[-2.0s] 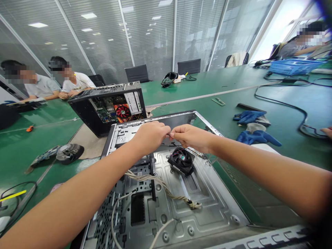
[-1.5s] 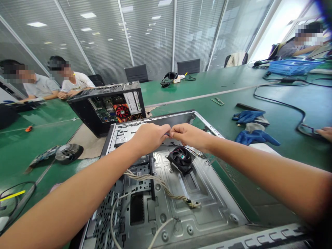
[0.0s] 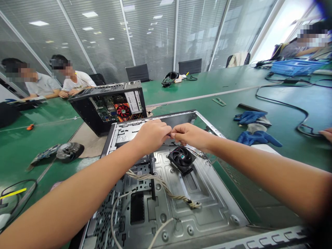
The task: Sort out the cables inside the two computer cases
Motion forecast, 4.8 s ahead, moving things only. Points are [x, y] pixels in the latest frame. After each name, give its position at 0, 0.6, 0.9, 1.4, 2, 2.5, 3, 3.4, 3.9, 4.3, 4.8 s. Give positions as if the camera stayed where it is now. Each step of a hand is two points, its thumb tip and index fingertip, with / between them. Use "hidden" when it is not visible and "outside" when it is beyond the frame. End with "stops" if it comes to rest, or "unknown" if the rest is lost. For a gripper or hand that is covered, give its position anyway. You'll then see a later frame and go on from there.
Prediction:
black CPU cooler fan with heatsink and cable: [182, 159] [181, 159] [182, 159] [186, 162] [187, 162] [186, 162] [184, 163] [184, 162] [184, 161] [190, 161] [191, 161]
left hand: [169, 135]/[166, 137] [165, 132]/[164, 135] [166, 132]/[164, 134] [168, 132]/[166, 136] [168, 133]/[167, 136] [170, 133]/[167, 135] [167, 132]/[164, 135] [167, 132]/[164, 133] [165, 127]/[163, 129] [168, 131]/[165, 131] [168, 130]/[166, 133]
right hand: [172, 137]/[173, 140] [169, 134]/[173, 139] [168, 133]/[172, 138] [169, 135]/[173, 138] [171, 134]/[174, 138] [170, 135]/[175, 138] [171, 137]/[174, 138] [169, 135]/[174, 137] [169, 131]/[173, 135] [170, 130]/[175, 134] [171, 133]/[175, 134]

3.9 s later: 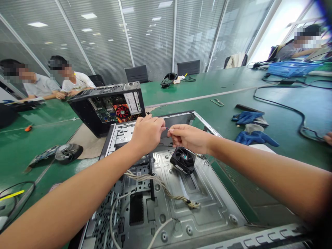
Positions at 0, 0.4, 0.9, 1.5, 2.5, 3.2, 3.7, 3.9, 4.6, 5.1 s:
black CPU cooler fan with heatsink and cable: [183, 161] [188, 161] stops
left hand: [164, 128]/[162, 130] [167, 131]/[164, 131] [166, 131]/[164, 134] [165, 133]/[164, 135] [166, 133]/[164, 136] [167, 132]/[166, 135] [167, 133]/[164, 137] [167, 134]/[164, 137] [167, 133]/[165, 136] [167, 133]/[167, 136]

